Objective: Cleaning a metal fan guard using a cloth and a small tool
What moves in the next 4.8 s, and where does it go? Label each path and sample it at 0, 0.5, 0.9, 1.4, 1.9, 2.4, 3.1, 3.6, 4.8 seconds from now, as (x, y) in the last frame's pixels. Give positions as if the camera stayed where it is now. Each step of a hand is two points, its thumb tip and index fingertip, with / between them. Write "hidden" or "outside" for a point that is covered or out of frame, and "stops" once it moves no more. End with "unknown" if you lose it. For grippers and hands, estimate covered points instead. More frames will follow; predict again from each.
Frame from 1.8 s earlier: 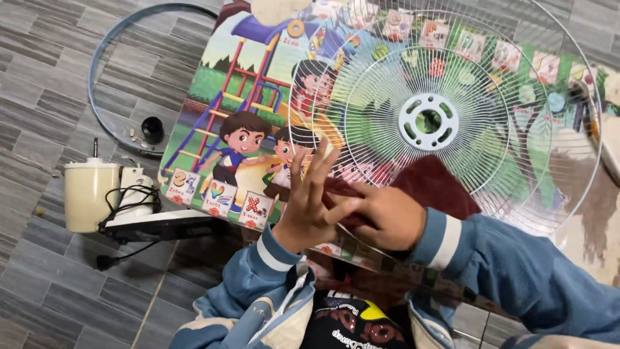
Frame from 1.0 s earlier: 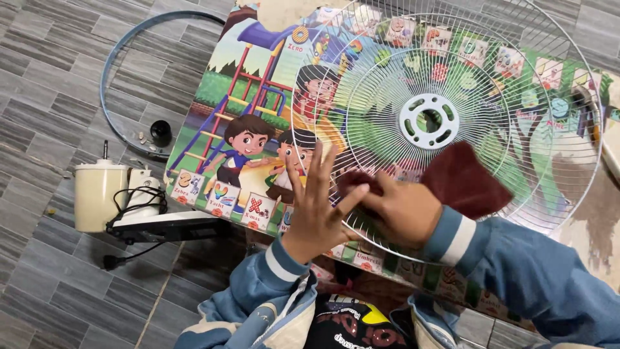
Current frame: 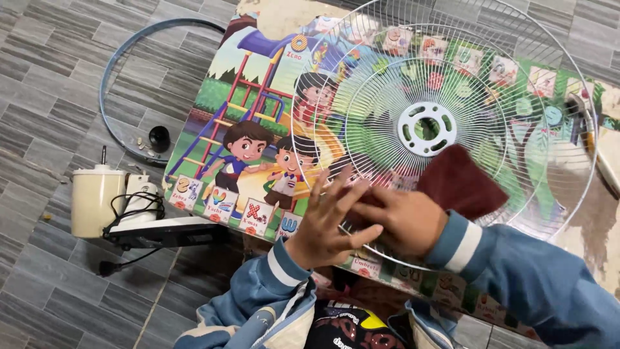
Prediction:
maroon cloth: (450, 186) (500, 165) (440, 188) (500, 154) (441, 194) (508, 150) (465, 175) (451, 188) (440, 195)
left hand: (361, 223)/(386, 226) (347, 216)/(372, 220) (370, 226)/(381, 201) (376, 224)/(377, 209) (362, 212)/(386, 214) (361, 217)/(371, 224) (378, 234)/(373, 223) (370, 217)/(387, 216) (388, 238)/(369, 197)
right hand: (378, 225)/(353, 204) (420, 163)/(404, 145) (369, 225)/(346, 202) (419, 152)/(404, 140) (363, 231)/(336, 204) (427, 151)/(407, 134) (384, 195)/(365, 183) (370, 213)/(352, 195) (374, 240)/(348, 214)

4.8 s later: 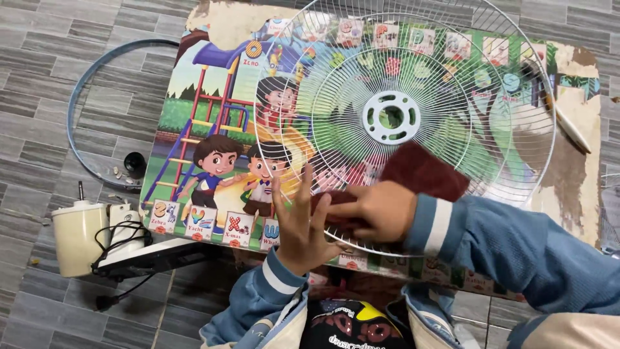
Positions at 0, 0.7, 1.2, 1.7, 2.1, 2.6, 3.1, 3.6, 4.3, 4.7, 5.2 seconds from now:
white wire fan guard: (391, 117) (380, 111) (387, 111) (383, 112) (385, 111) (385, 109) (385, 106) (382, 104) (382, 105) (379, 103) (384, 103)
maroon cloth: (415, 174) (414, 167) (457, 124) (409, 174) (448, 132) (427, 161) (445, 124) (426, 158) (466, 118) (432, 159) (443, 129)
left hand: (363, 229)/(332, 193) (360, 226)/(358, 226) (349, 223)/(348, 222) (345, 226)/(368, 219) (355, 222)/(364, 215) (356, 230)/(372, 224) (355, 226)/(360, 223) (350, 223)/(375, 222) (351, 215)/(358, 215) (348, 216)/(366, 214) (359, 217)/(358, 208)
right hand: (357, 230)/(327, 209) (355, 225)/(318, 199) (388, 139)/(369, 126) (355, 233)/(327, 215) (378, 166)/(354, 152) (360, 222)/(343, 200) (378, 169)/(358, 157) (358, 204)/(333, 193) (395, 127)/(371, 109) (371, 208)/(341, 190) (390, 172)/(361, 156)

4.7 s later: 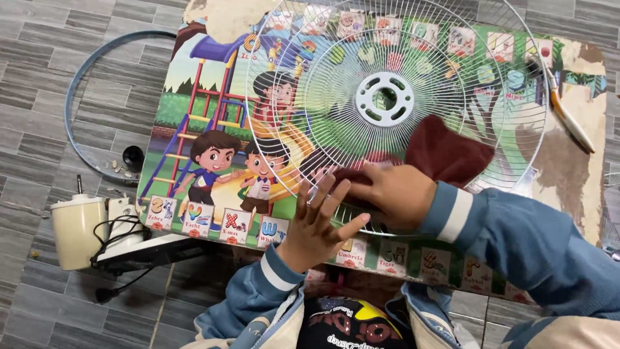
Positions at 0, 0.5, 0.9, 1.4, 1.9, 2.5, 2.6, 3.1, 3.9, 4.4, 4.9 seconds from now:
white wire fan guard: (385, 99) (391, 99) (395, 103) (395, 95) (355, 77) (365, 107) (372, 110) (361, 116) (365, 127) (372, 126) (373, 125)
maroon cloth: (438, 157) (450, 126) (460, 145) (488, 216) (584, 179) (527, 156) (477, 158) (439, 170) (489, 201) (473, 179) (466, 173)
left hand: (351, 213)/(369, 213) (362, 215)/(361, 206) (365, 218)/(353, 189) (350, 205)/(355, 196) (314, 166)/(316, 149) (243, 168)/(258, 156) (252, 174)/(265, 166) (256, 184)/(244, 188) (340, 171)/(341, 133) (339, 171)/(341, 133) (340, 168)/(340, 128)
right hand: (374, 205)/(345, 186) (394, 168)/(365, 152) (395, 186)/(367, 169) (498, 233)/(436, 193) outside (527, 169)/(572, 126) (483, 162)/(492, 116) (422, 159)/(417, 115) (444, 220)/(416, 185) (388, 177)/(371, 151) (399, 157)/(369, 150)

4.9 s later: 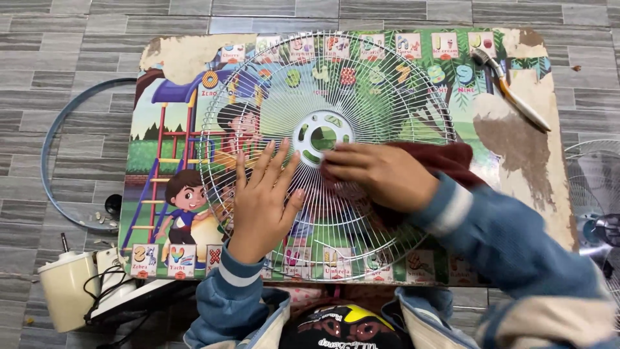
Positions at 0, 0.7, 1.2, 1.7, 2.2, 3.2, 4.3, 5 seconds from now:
white wire fan guard: (325, 142) (312, 137) (311, 137) (312, 137) (314, 133) (320, 133) (315, 131) (321, 128)
maroon cloth: (417, 173) (429, 197) (444, 189) (409, 159) (439, 185) (405, 152) (424, 165) (406, 170)
left hand: (301, 188)/(295, 150) (287, 189)/(288, 150) (286, 188)/(287, 149) (287, 187)/(288, 149) (291, 184)/(292, 146) (298, 179)/(296, 146) (369, 237)/(355, 188) (330, 236)/(337, 222)
right hand: (355, 168)/(326, 166) (395, 168)/(370, 177) (387, 234)/(359, 209) (333, 168)/(311, 139) (388, 211)/(364, 184) (342, 158)/(322, 136) (387, 192)/(363, 166) (354, 184)/(337, 152)

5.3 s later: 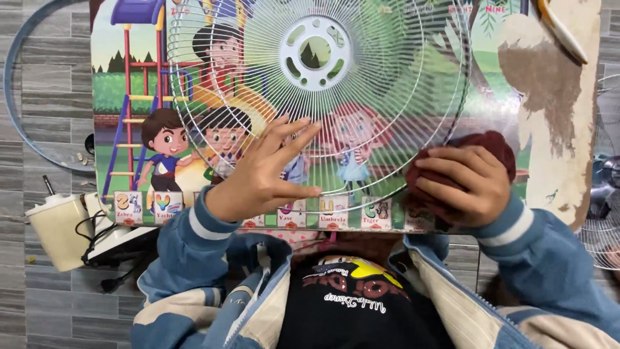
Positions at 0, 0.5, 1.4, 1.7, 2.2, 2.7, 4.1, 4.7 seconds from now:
white wire fan guard: (316, 56) (307, 75) (309, 72) (327, 62) (326, 69) (330, 66) stops
maroon cloth: (463, 170) (360, 111) (562, 185) (442, 117) (461, 144) (445, 81) (441, 94) (463, 103)
left hand: (308, 197)/(319, 189) (296, 73)/(301, 67) (321, 104)/(299, 83) (311, 87)/(301, 73) (317, 76)/(309, 73) (292, 72)/(294, 21) (289, 78)/(292, 40) (289, 83)/(292, 46)
right hand: (416, 189)/(418, 175) (329, 108)/(318, 57) (510, 188)/(580, 118) (345, 134)/(342, 61) (363, 177)/(352, 145) (386, 63)/(370, 23) (333, 108)/(325, 79) (368, 115)/(359, 87)

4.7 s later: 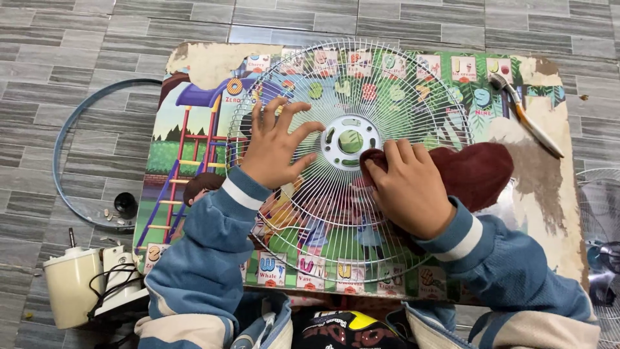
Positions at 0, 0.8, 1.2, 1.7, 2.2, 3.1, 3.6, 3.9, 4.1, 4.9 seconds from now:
maroon cloth: (453, 179) (436, 172) (434, 170) (436, 169) (431, 167) (441, 168) (426, 164) (431, 167) (430, 159) (430, 142)
right hand: (377, 184)/(370, 162) (349, 186)/(337, 164) (347, 183)/(335, 161) (346, 177)/(335, 150) (342, 164)/(330, 141) (356, 171)/(349, 151) (342, 181)/(332, 160) (346, 177)/(335, 160) (338, 166)/(328, 146) (342, 143)/(335, 128)

